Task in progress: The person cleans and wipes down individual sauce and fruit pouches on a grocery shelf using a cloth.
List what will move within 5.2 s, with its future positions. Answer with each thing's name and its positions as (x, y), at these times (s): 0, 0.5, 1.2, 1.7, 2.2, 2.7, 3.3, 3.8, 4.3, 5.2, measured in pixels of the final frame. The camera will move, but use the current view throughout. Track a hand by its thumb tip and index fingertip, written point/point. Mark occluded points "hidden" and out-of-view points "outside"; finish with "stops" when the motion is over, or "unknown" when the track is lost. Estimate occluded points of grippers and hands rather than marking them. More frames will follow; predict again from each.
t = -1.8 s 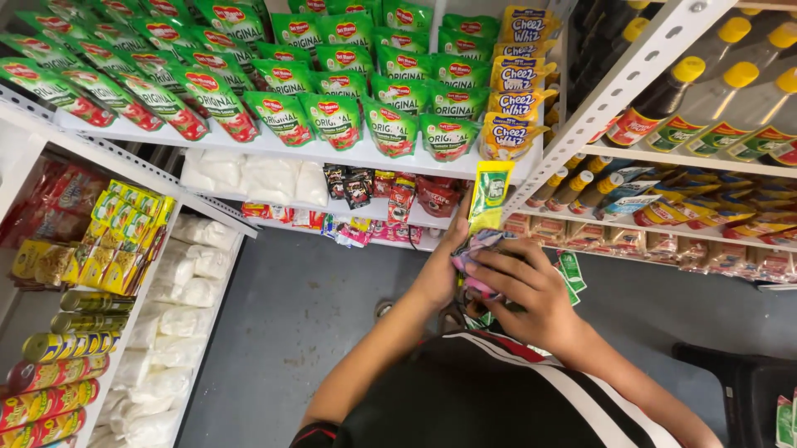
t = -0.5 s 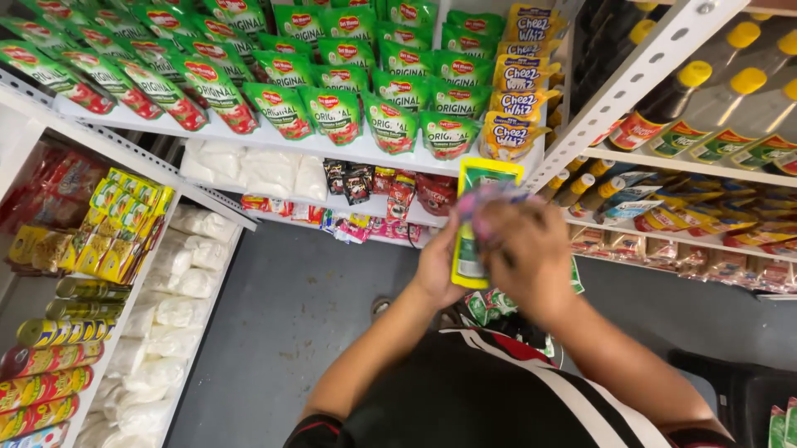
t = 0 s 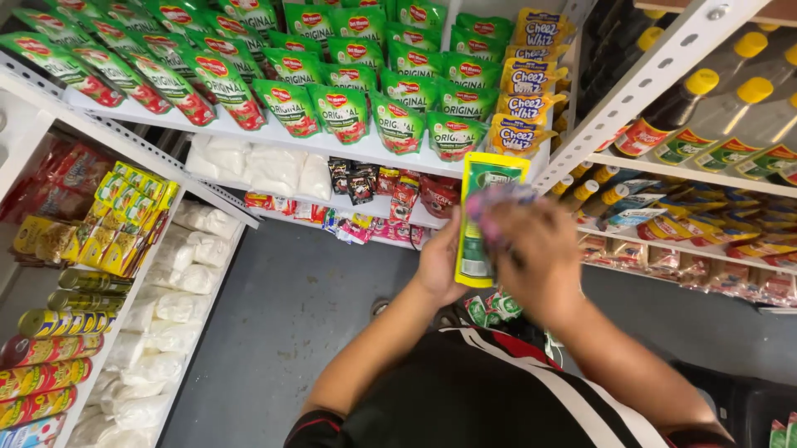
yellow and green Datu Puti vinegar pouch: (481, 220) (466, 218) (456, 215) (466, 216) (448, 215) (457, 217) (490, 240) (511, 251) (495, 225) (481, 233)
pink and purple patterned cloth: (498, 209) (486, 209) (459, 257) (469, 238) (452, 223) (464, 240) (519, 194) (550, 206) (515, 215) (518, 205)
left hand: (454, 211)/(490, 216) (445, 210)/(477, 206) (427, 207)/(478, 200) (437, 219)/(475, 214) (415, 210)/(462, 211) (423, 217)/(470, 212) (465, 218)/(500, 226) (487, 223)/(527, 236) (464, 208)/(500, 219) (451, 213)/(491, 223)
right hand: (504, 243)/(493, 217) (499, 222)/(488, 193) (478, 274)/(460, 251) (484, 259)/(467, 237) (472, 250)/(450, 230) (477, 267)/(459, 243) (520, 229)/(511, 204) (550, 236)/(547, 207) (522, 246)/(515, 219) (520, 226)/(517, 200)

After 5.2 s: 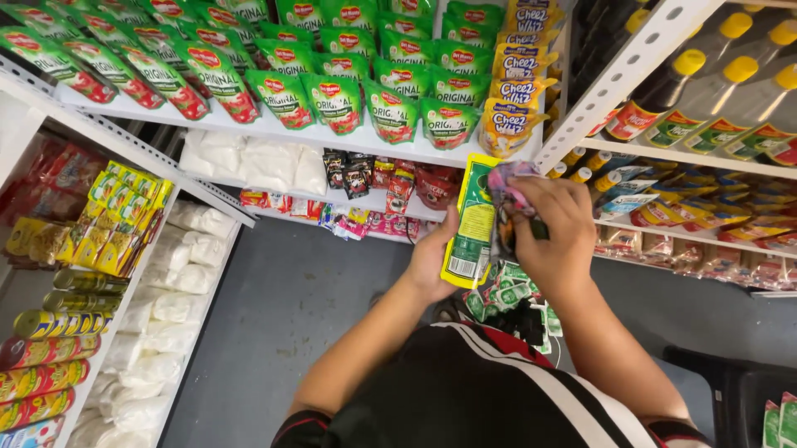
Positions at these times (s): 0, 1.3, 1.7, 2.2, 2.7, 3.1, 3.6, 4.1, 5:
yellow and green Datu Puti vinegar pouch: (474, 224) (431, 174) (407, 186) (405, 174) (530, 50) outside outside outside outside
pink and purple patterned cloth: (511, 193) (456, 243) (478, 248) (483, 231) (562, 194) (609, 91) (597, 64) (587, 71) (570, 101)
left hand: (445, 203)/(484, 213) (414, 174)/(452, 146) (419, 196)/(402, 167) (419, 186)/(386, 155) (537, 125)/(508, 50) outside outside outside outside
right hand: (514, 215)/(509, 188) (473, 266)/(456, 240) (469, 246)/(467, 222) (470, 247)/(461, 220) (546, 181)/(577, 140) (582, 72)/outside (562, 53)/outside (559, 59)/outside (555, 74)/outside

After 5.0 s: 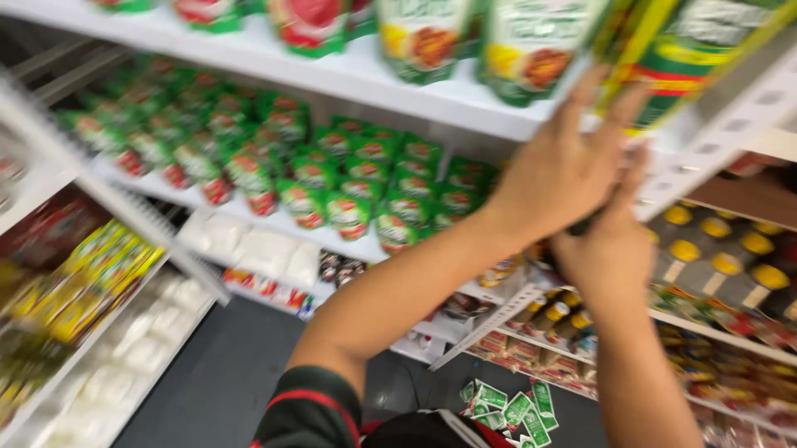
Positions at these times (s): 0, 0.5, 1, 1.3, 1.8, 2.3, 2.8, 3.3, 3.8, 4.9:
pink and purple patterned cloth: (567, 239) (359, 224) (251, 225) (214, 234) (233, 244) (212, 235) (187, 218) (128, 167) (122, 177) (122, 191)
green Del Monte tomato sauce pouch: (106, 141) (106, 141) (106, 141) (106, 141) (106, 141) (113, 141) (156, 158) (149, 152) (124, 156) (89, 167)
left hand: (627, 150)/(638, 85) (348, 204)/(335, 170) (221, 267)/(217, 258) (184, 249)/(183, 241) (174, 196)/(164, 188) (186, 179)/(169, 161) (179, 176)/(183, 176) (162, 170)/(183, 164) (132, 186)/(161, 173) (129, 183)/(165, 184)
right hand: (554, 216)/(658, 151) (356, 214)/(359, 198) (253, 203)/(256, 200) (222, 206)/(217, 206) (239, 228)/(237, 228) (225, 221)/(221, 216) (192, 210)/(205, 194) (130, 194)/(117, 168) (124, 194)/(115, 167) (137, 203)/(119, 184)

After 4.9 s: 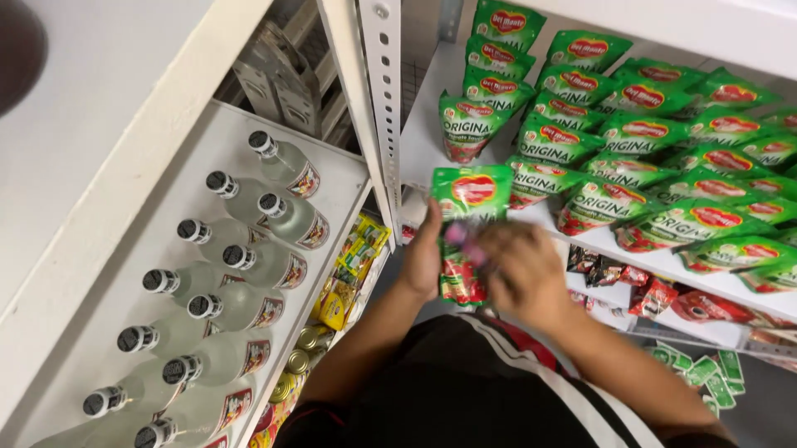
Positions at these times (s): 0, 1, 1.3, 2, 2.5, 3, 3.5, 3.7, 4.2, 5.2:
pink and purple patterned cloth: (471, 243) (481, 213) (447, 276) (500, 209) (498, 218) (488, 218) (473, 238) (476, 254) (511, 283) (438, 257)
green Del Monte tomato sauce pouch: (467, 227) (473, 245) (449, 213) (492, 258) (493, 262) (487, 246) (470, 239) (471, 236) (481, 236) (437, 197)
left hand: (429, 202)/(477, 205) (431, 209)/(477, 211) (402, 193)/(447, 183) (448, 214)/(490, 222) (455, 222)/(488, 225) (440, 207)/(483, 215) (428, 205)/(468, 211) (430, 205)/(464, 201) (441, 208)/(457, 195) (399, 203)/(454, 183)
right hand: (492, 264)/(478, 238) (494, 244)/(482, 216) (475, 293)/(455, 268) (510, 237)/(503, 210) (508, 245)/(501, 214) (502, 243)/(495, 218) (491, 253)/(483, 233) (489, 263)/(484, 247) (499, 257)/(502, 214) (449, 280)/(439, 250)

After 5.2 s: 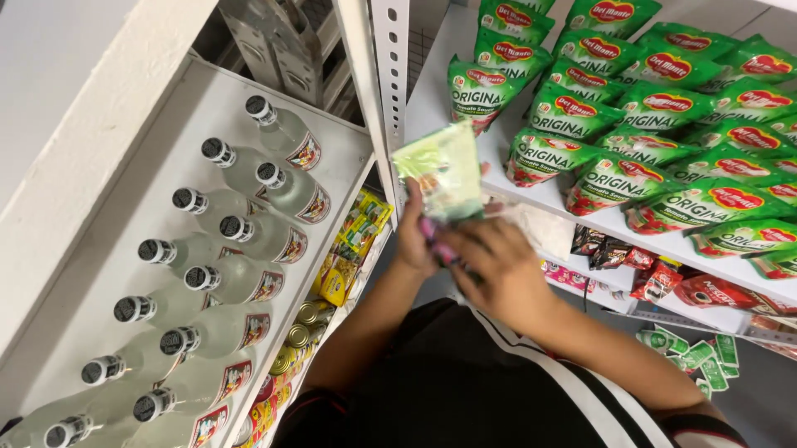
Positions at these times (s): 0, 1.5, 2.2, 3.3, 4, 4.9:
pink and purple patterned cloth: (446, 239) (470, 277) (482, 294) (478, 289) (512, 261) (489, 199)
green Del Monte tomato sauce pouch: (442, 180) (396, 187) (410, 211) (411, 205) (428, 200) (462, 235)
left hand: (407, 181)/(466, 160) (427, 206)/(422, 153) (445, 228)/(438, 176) (443, 227)/(439, 176) (393, 209)/(446, 172) (422, 208)/(475, 208)
right hand: (458, 263)/(448, 232) (468, 267)/(460, 243) (477, 266)/(468, 248) (477, 258)/(469, 240) (518, 272)/(519, 250) (495, 223)/(489, 195)

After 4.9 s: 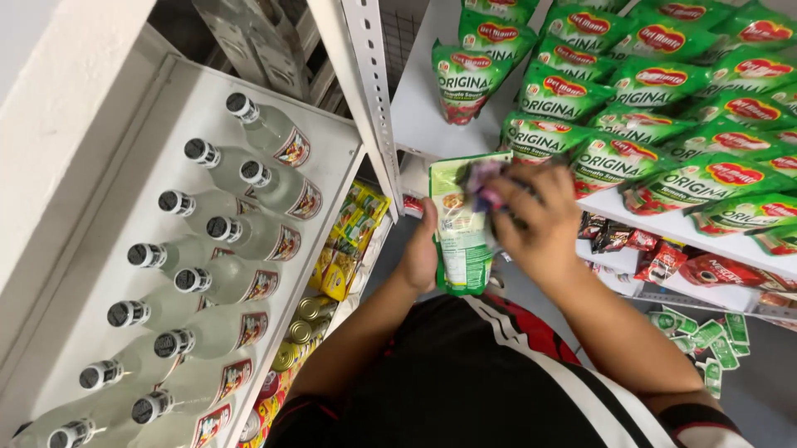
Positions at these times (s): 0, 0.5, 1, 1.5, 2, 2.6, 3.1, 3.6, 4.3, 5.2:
pink and purple patterned cloth: (488, 189) (484, 202) (466, 246) (451, 268) (496, 280) (574, 250) (517, 221) (513, 202) (523, 236) (504, 237)
green Del Monte tomato sauce pouch: (462, 227) (460, 220) (466, 210) (453, 202) (466, 235) (454, 219) (508, 201) (495, 179) (458, 180) (500, 187)
left hand: (420, 201)/(475, 197) (417, 189)/(468, 189) (424, 197)/(478, 195) (410, 180)/(472, 176) (476, 222)/(470, 199) (439, 211)/(477, 202) (474, 186)/(513, 188) (481, 175)/(482, 146) (454, 186)/(465, 171) (473, 202)/(504, 188)
right hand: (495, 213)/(487, 185) (495, 216)/(481, 186) (482, 262)/(471, 240) (462, 283)/(450, 263) (469, 264)/(485, 241) (556, 240)/(563, 220) (516, 242)/(513, 219) (506, 229)/(510, 209) (511, 256)/(507, 228) (518, 246)/(522, 220)

